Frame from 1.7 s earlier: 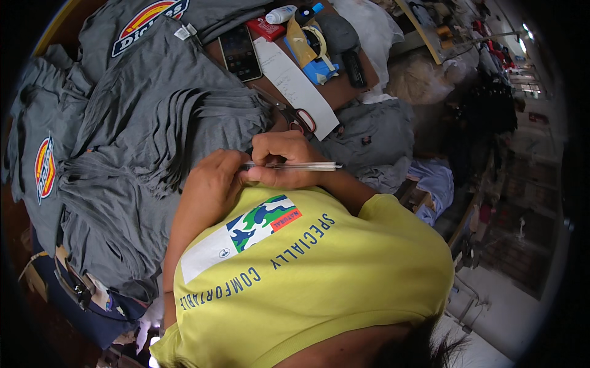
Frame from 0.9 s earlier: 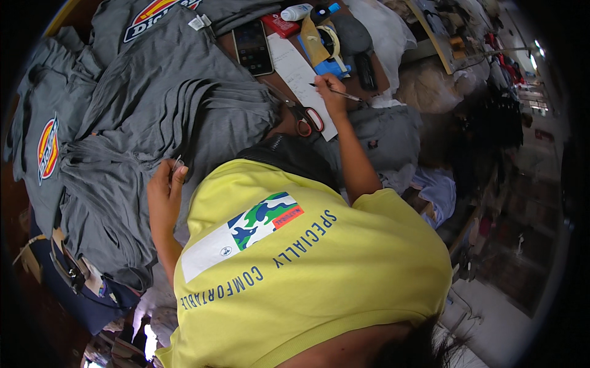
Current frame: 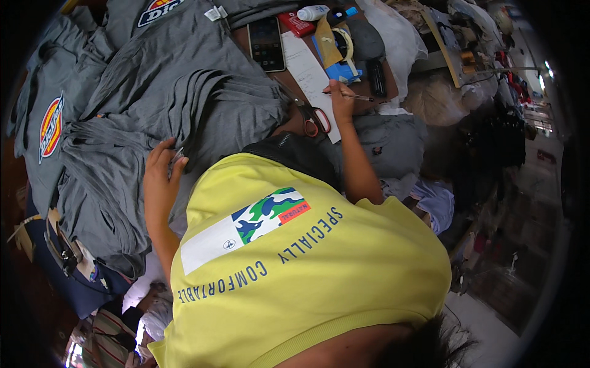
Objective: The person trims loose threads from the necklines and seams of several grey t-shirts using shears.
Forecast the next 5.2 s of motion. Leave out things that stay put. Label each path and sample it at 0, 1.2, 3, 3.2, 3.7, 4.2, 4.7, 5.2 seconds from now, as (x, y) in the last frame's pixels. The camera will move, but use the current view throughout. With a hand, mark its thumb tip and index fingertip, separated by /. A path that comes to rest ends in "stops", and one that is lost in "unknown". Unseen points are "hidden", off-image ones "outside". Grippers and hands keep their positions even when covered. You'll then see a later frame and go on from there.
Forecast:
clear ballpoint pen: (350, 96) (351, 89) (296, 67) (277, 55) (287, 31) (289, 28) (272, 34) (297, 57)
left hand: (182, 160)/(174, 157) (184, 158)/(175, 155) (196, 145)/(191, 134) (197, 145)/(193, 133) (162, 142)/(157, 135) (152, 154)/(147, 148) stops
right hand: (331, 80)/(326, 91) (331, 76)/(327, 88) (287, 56)/(289, 50) (269, 51)/(271, 45) (280, 31)/(281, 23) (283, 34)/(282, 22) (276, 38)/(268, 27) (294, 58)/(291, 48)

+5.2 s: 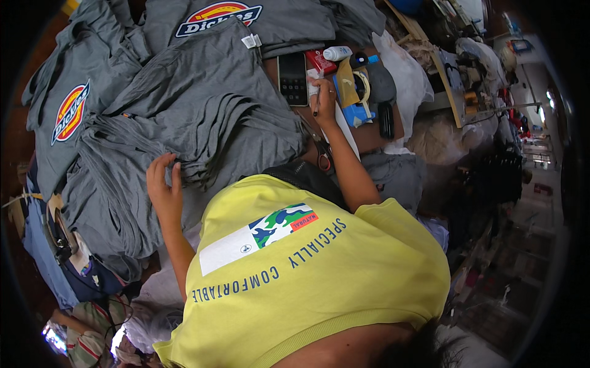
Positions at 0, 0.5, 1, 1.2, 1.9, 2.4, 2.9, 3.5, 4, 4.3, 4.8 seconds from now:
clear ballpoint pen: (319, 94) (322, 95) (313, 117) (314, 114) (302, 90) (321, 100) (327, 117) hidden hidden hidden hidden
left hand: (176, 164)/(172, 158) (177, 164)/(172, 158) (178, 165)/(174, 158) (179, 163)/(175, 157) (180, 166)/(177, 159) (185, 166)/(177, 156) (191, 162)/(181, 150) unknown
right hand: (316, 94)/(315, 85) (312, 95)/(317, 85) (299, 111)/(317, 97) (304, 111)/(315, 100) (297, 88)/(299, 79) (299, 106)/(318, 82) (315, 114)/(324, 105) (327, 104)/(337, 93) (288, 90)/(290, 75) (286, 92)/(295, 70) (296, 102)/(302, 81)

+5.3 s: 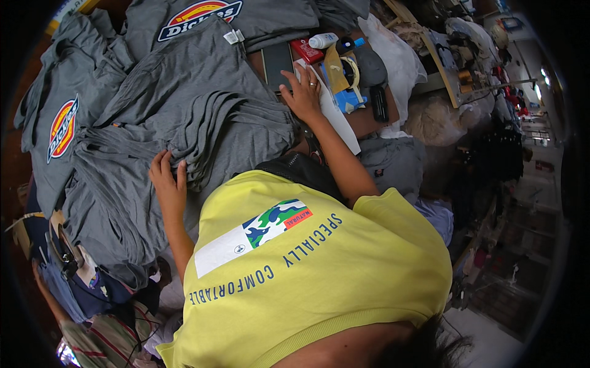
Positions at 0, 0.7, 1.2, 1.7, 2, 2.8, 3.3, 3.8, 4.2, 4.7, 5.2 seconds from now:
right hand: (281, 90)/(282, 76) (314, 88)/(316, 74) (316, 99)/(308, 89) (314, 99)/(305, 88) (315, 98)/(308, 86) (311, 94)/(308, 84) (285, 83)/(288, 72) (282, 86)/(280, 75) (299, 84)/(298, 74) (308, 87)/(307, 77) (314, 100)/(313, 87)

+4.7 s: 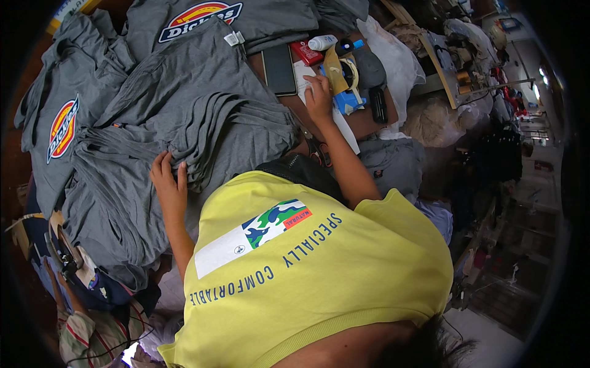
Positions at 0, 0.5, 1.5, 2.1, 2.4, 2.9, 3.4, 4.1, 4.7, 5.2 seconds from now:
right hand: (308, 89)/(306, 78) (314, 101)/(312, 89) (312, 101)/(312, 86) (286, 91)/(286, 79) (282, 95)/(282, 84) (307, 86)/(307, 78) (313, 105)/(306, 94) (313, 107)/(298, 96) (313, 103)/(303, 93) (315, 102)/(306, 93)

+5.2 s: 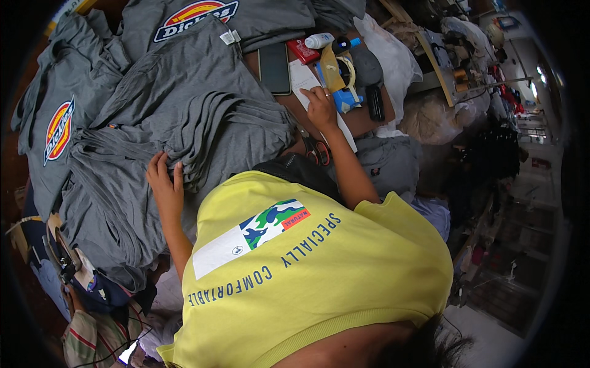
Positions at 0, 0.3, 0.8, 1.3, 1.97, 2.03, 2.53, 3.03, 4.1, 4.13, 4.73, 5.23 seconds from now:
right hand: (312, 100)/(303, 91) (293, 91)/(290, 80) (281, 87)/(281, 75) (298, 88)/(294, 82) (309, 86)/(303, 78) (305, 87)/(298, 79) (286, 88)/(281, 79) (285, 92)/(280, 83) (310, 100)/(306, 91) (309, 99)/(306, 91) (310, 99)/(308, 88) (299, 84)/(299, 76)

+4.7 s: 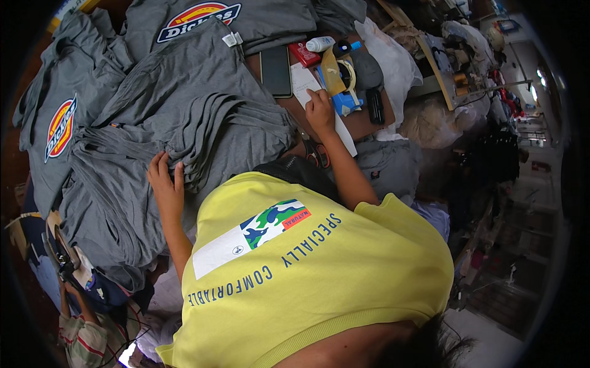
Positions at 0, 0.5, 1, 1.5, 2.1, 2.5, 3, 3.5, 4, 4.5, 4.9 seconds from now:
stack of grey t-shirts: (179, 144) (179, 144) (179, 144) (179, 144) (179, 144) (179, 144) (179, 144) (179, 144) (179, 144) (179, 144) (149, 157)
right hand: (311, 101)/(308, 91) (300, 87)/(299, 79) (284, 89)/(280, 81) (287, 103)/(292, 86) (290, 100)/(305, 82) (289, 94)/(298, 76) (273, 88)/(279, 66) (277, 99)/(279, 85) (278, 79)/(283, 69) (269, 78)/(276, 60) (184, 115)/(171, 70)

